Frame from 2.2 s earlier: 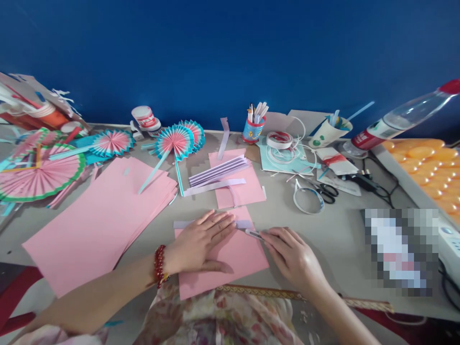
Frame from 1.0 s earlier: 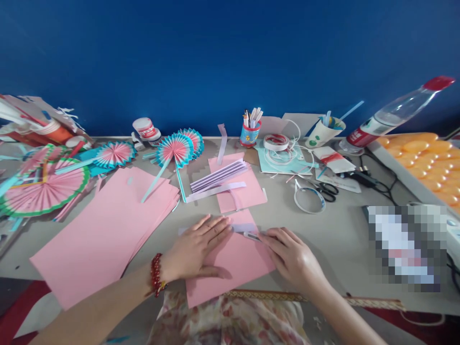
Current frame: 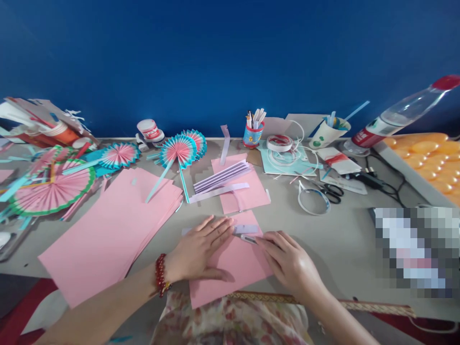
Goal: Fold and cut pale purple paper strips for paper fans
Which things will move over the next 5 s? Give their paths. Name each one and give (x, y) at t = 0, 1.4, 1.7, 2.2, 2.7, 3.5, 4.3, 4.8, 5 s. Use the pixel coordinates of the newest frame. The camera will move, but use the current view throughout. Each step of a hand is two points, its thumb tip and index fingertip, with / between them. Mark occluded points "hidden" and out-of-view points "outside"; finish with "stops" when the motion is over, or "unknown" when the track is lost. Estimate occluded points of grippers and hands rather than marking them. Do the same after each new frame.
silver craft knife: (254, 241) (248, 243) (248, 243) (243, 243) (242, 243) (238, 242) stops
pale purple paper strip: (239, 229) (233, 230) (228, 229) hidden hidden (223, 231) stops
left hand: (229, 283)/(236, 227) (222, 282)/(228, 228) (214, 278)/(221, 227) unknown
right hand: (267, 248)/(252, 240) (260, 249)/(247, 242) (261, 248)/(247, 241) (257, 248)/(243, 240) (253, 249)/(239, 241) (250, 246)/(237, 241) stops

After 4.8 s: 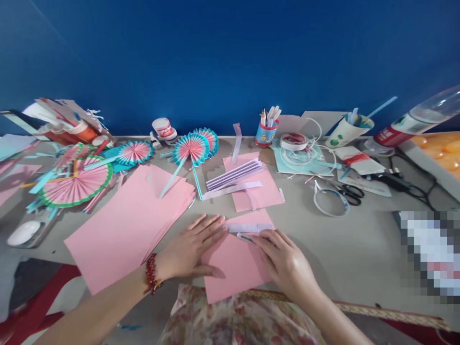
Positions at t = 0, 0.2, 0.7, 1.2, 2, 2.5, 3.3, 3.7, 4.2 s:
silver craft knife: (252, 241) (251, 240) (251, 241) (247, 239) (249, 239) (247, 240) (249, 237) (256, 239) (273, 235)
pale purple paper strip: (237, 228) (237, 228) (237, 229) (236, 227) (236, 227) (239, 227) (239, 223) (238, 227) (170, 216)
right hand: (264, 246)/(249, 238) (265, 247)/(250, 240) (264, 247)/(251, 241) (261, 247)/(248, 239) (261, 244)/(247, 238) (260, 245)/(246, 239) (265, 242)/(250, 236) (271, 243)/(255, 236) (292, 243)/(276, 234)

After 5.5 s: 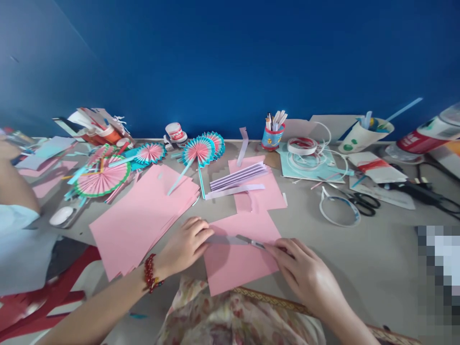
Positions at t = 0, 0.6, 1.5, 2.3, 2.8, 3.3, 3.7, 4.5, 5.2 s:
silver craft knife: (264, 247) (262, 250) (272, 243) (272, 253) (271, 251) (269, 253) (266, 253) (266, 253) (261, 254)
pale purple paper strip: (221, 240) (216, 241) (211, 239) (205, 240) (205, 240) (204, 240) (207, 240) (211, 240) (211, 240)
left hand: (207, 241)/(214, 236) (209, 239)/(209, 239) (228, 278)/(235, 244) (245, 297)/(245, 243) (246, 301)/(247, 242) (246, 303)/(246, 242) unknown
right hand: (283, 257)/(266, 249) (280, 259)/(265, 255) (289, 255)/(272, 243) (288, 260)/(271, 253) (288, 260)/(271, 254) (288, 261)/(270, 254) (283, 264)/(266, 255) (282, 263)/(266, 255) (277, 265)/(260, 255)

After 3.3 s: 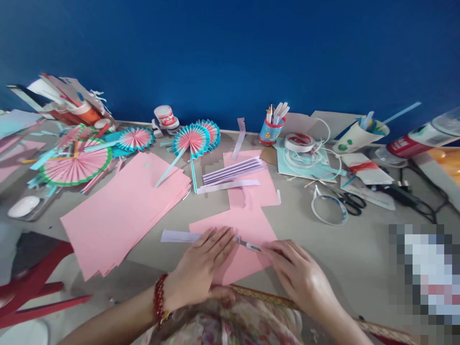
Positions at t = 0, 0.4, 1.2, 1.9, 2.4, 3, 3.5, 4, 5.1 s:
silver craft knife: (262, 250) (259, 250) (259, 251) (253, 251) (250, 250) (249, 252) (247, 250) (242, 250) (242, 251)
pale purple paper strip: (195, 237) (198, 237) (203, 237) (202, 237) (202, 237) (202, 237) (225, 237) stops
right hand: (280, 259)/(263, 251) (275, 261)/(259, 253) (274, 261)/(258, 252) (269, 262)/(252, 252) (265, 260)/(248, 249) (265, 262)/(247, 251) (264, 260)/(246, 249) (258, 261)/(242, 249) (257, 260)/(241, 251)

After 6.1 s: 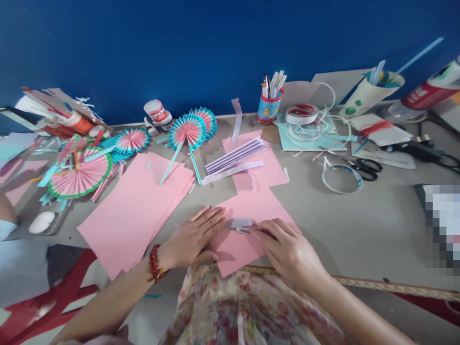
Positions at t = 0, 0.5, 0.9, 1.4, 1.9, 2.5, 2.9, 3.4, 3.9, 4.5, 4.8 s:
silver craft knife: (252, 233) (251, 234) (251, 236) (309, 214) (341, 232) stops
pale purple paper strip: (234, 222) (234, 224) (235, 225) (224, 222) (221, 223) (218, 224) (223, 217) (239, 168) (239, 168) (238, 146) (223, 150)
pleated pale purple paper: (234, 155) (234, 155) (234, 155) (234, 155) (234, 155) (234, 155) (234, 155) (234, 155) (239, 156) (238, 139) (237, 143)
pale purple paper strip: (233, 171) (233, 171) (233, 171) (233, 171) (233, 171) (233, 171) (233, 171) (233, 171) (239, 164) (238, 148) (220, 159)
left hand: (222, 260)/(230, 218) (222, 262)/(231, 218) (223, 262)/(231, 220) (209, 234)/(220, 212) (197, 230)/(200, 225) (198, 230)/(200, 227) (204, 227)/(204, 221) (216, 176)/(220, 170) (228, 186)/(224, 153) (213, 148)/(221, 131) (243, 238)/(253, 200)
right hand: (267, 238)/(250, 231) (267, 239)/(249, 233) (269, 240)/(251, 236) (322, 226)/(307, 213) (249, 222)/(238, 218) (251, 226)/(239, 222) (251, 214)/(243, 214) (265, 162)/(259, 160) (249, 170)/(246, 148) (260, 147)/(253, 128) (282, 202)/(273, 181)

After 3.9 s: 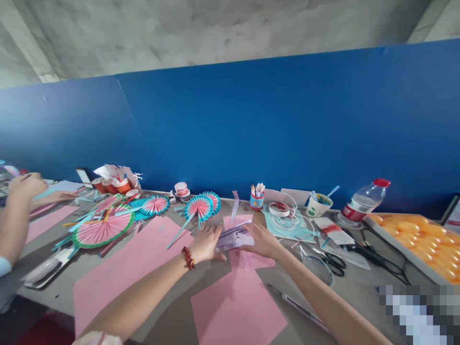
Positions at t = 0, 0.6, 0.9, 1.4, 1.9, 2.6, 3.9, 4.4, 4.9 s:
pale purple paper strip: (234, 243) (235, 224) (224, 226) stops
pink paper sheet: (237, 310) (237, 310) (239, 317) (225, 296) (246, 295) (244, 304) (244, 300) stops
pleated pale purple paper: (234, 233) (235, 219) stops
pale purple paper strip: (234, 240) (235, 226) (221, 232) stops
thin white tape roll: (318, 269) (318, 269) (318, 269) (318, 269) (318, 269) (318, 269) (322, 266) (267, 262) (264, 256)
left hand: (224, 260)/(224, 228) (216, 223)/(224, 211) (233, 320)/(243, 275) (222, 338)/(242, 300) (247, 344)/(263, 311) outside/(255, 312) (225, 274)/(232, 262) (237, 257)/(244, 263) (227, 264)/(232, 268)
right hand: (242, 247)/(240, 227) (250, 228)/(245, 213) (268, 284)/(260, 261) (261, 277)/(252, 257) (256, 240)/(250, 230) (256, 288)/(246, 280) (317, 271)/(313, 268) (273, 279)/(265, 281) (263, 268)/(259, 270)

